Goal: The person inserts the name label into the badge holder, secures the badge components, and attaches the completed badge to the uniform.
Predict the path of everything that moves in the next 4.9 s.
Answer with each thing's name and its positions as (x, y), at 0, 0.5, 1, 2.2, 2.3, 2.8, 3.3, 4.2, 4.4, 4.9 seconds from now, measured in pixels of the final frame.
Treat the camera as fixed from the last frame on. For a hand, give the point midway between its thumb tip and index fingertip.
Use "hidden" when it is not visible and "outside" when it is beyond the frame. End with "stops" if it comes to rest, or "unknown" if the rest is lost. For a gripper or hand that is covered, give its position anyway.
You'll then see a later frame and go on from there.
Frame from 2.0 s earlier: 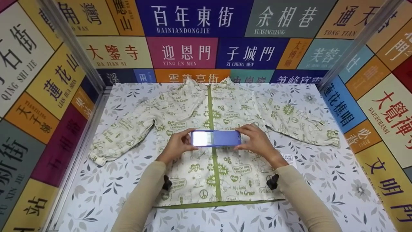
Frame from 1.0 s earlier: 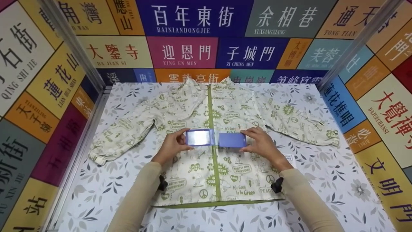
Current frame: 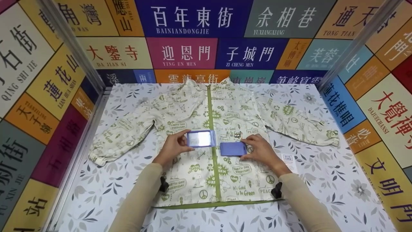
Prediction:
right hand: (244, 147) (244, 147) (244, 147) (281, 144) (286, 146) (294, 151) stops

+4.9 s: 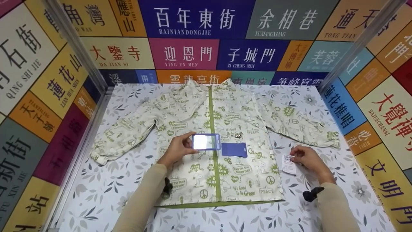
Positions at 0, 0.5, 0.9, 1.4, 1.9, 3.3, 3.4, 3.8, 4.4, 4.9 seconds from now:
white printed name label: (289, 164) (287, 161) (288, 159) (280, 146) (265, 138) (230, 139) (230, 139) (230, 139) (228, 139) (226, 139)
right hand: (294, 154) (295, 151) (296, 147) (290, 140) (275, 134) (240, 135) (239, 135) (239, 135) stops

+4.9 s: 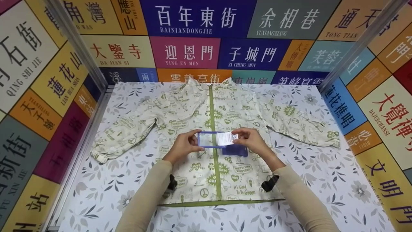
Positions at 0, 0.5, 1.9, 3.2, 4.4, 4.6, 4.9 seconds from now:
white printed name label: (227, 139) (226, 138) (221, 139) (217, 139) stops
right hand: (237, 134) (235, 135) (230, 136) (227, 136) (229, 131) (231, 128) (235, 130)

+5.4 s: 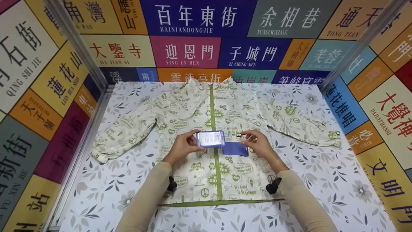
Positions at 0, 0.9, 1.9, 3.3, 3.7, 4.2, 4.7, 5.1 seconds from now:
solid blue badge back cover: (235, 149) (235, 149) (236, 148) (230, 138) stops
right hand: (245, 135) (248, 146) (248, 146) (244, 135) stops

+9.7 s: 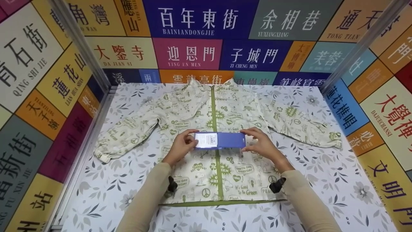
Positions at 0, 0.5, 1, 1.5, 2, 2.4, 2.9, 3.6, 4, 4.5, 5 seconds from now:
solid blue badge back cover: (231, 140) (233, 138) (229, 140) (231, 139) (231, 140) (230, 140) (228, 140) (222, 142) stops
left hand: (202, 133) (203, 134) (203, 133) (204, 134) (204, 134) (204, 134) (206, 134) (208, 136) stops
right hand: (245, 137) (246, 135) (242, 137) (244, 137) (244, 137) (244, 137) (241, 138) (235, 140) stops

